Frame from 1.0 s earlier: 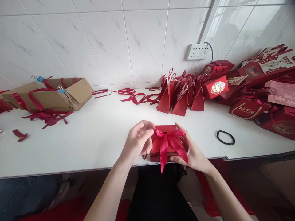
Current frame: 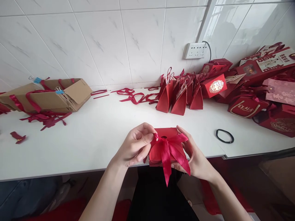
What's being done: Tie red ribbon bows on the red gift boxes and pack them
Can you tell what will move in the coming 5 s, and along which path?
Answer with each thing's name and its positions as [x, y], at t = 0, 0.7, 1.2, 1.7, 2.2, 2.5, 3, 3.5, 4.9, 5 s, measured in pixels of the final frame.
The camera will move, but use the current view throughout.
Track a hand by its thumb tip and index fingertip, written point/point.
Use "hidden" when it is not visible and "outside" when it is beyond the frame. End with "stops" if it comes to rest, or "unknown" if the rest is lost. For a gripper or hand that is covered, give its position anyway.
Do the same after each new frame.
left hand: [153, 134]/[153, 136] [149, 138]/[147, 142] [147, 135]/[139, 148] [147, 137]/[141, 150] [143, 131]/[142, 134] [164, 136]/[163, 128] [165, 139]/[162, 129] [167, 140]/[163, 130] [148, 134]/[139, 148] [152, 133]/[139, 148]
right hand: [170, 166]/[177, 127] [171, 170]/[174, 127] [173, 130]/[185, 146] [176, 136]/[184, 151] [201, 146]/[196, 144] [166, 169]/[154, 162] [162, 175]/[156, 174] [187, 166]/[179, 165] [195, 134]/[192, 148] [184, 130]/[191, 147]

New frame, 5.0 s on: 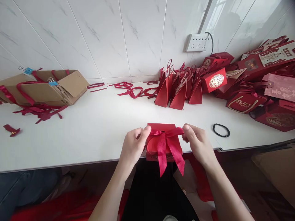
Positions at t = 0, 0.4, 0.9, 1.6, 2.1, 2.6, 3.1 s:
red gift box with ribbon bow and red cord handles: [162, 142] [163, 139] [163, 139] [163, 137] [178, 141] [183, 149] [208, 153]
left hand: [150, 127]/[137, 141] [149, 129]/[141, 141] [150, 127]/[145, 128] [156, 154]/[148, 120] [170, 147]/[168, 143] [175, 166]/[170, 183] [162, 154]/[157, 142]
right hand: [183, 124]/[189, 140] [179, 126]/[184, 141] [196, 138]/[189, 119] [173, 152]/[175, 118] [185, 153]/[209, 119] [191, 163]/[222, 131] [212, 167]/[255, 143]

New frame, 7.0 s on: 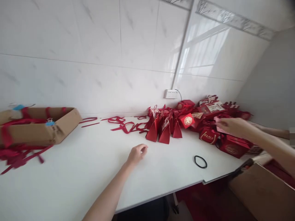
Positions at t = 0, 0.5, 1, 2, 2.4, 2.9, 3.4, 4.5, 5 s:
red gift box with ribbon bow and gold cord handles: [209, 135] [208, 132] [204, 144] [136, 140] stops
left hand: [147, 147]/[149, 149] [142, 143]/[142, 146] [143, 144]/[144, 146] [136, 141]/[130, 132] [139, 143]/[131, 132] [121, 135]/[117, 135] [128, 137]/[124, 146] [128, 140]/[128, 147] [128, 140]/[129, 149]

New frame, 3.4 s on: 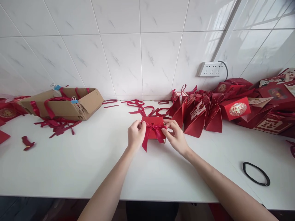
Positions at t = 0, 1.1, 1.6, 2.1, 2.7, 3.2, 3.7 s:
red gift box with ribbon bow and gold cord handles: [153, 128] [156, 128] [155, 127] [156, 126] [155, 127] [163, 122] [157, 125]
left hand: [144, 121]/[138, 131] [144, 125]/[143, 132] [144, 125]/[144, 135] [143, 124]/[140, 133] [142, 123]/[140, 132] [139, 122]/[142, 125] [128, 117]/[136, 117]
right hand: [163, 128]/[166, 131] [167, 124]/[169, 129] [166, 126]/[169, 130] [167, 123]/[169, 128] [159, 144]/[162, 115] [172, 119]/[161, 125] [162, 139]/[166, 118]

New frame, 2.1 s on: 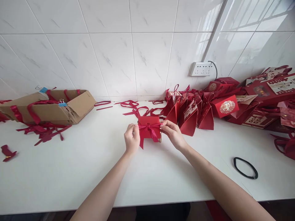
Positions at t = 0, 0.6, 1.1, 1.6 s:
red gift box with ribbon bow and gold cord handles: [149, 128] [149, 128] [157, 123] [150, 126]
left hand: [136, 126]/[134, 136] [136, 125]/[133, 135] [133, 124]/[136, 127] [121, 119]/[129, 119]
right hand: [160, 124]/[163, 129] [154, 145]/[156, 116] [166, 120]/[155, 126] [156, 140]/[159, 119]

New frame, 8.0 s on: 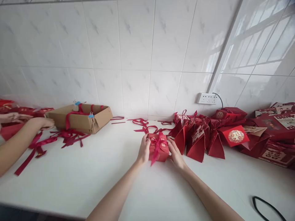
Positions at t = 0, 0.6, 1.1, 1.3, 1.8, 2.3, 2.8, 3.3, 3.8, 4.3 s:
red gift box with ribbon bow and printed rounded flaps: [158, 147] [167, 150] [163, 143] [165, 145] [163, 145] [162, 147] [161, 146] [160, 144] [161, 152] [170, 142]
left hand: [149, 136]/[150, 132] [161, 151]/[160, 136] [157, 144]/[153, 141] [161, 150]/[156, 148] [153, 145]/[154, 146] [156, 148]/[155, 151] [152, 145]/[151, 151] [151, 144]/[148, 147] [153, 141]/[153, 142] [150, 141]/[151, 141]
right hand: [169, 138]/[165, 135] [172, 144]/[171, 144] [173, 145]/[175, 149] [174, 145]/[176, 148] [174, 141]/[175, 142] [172, 144]/[174, 147] [172, 143]/[175, 148] [168, 156]/[169, 137] [165, 159]/[166, 137] [179, 138]/[168, 143]

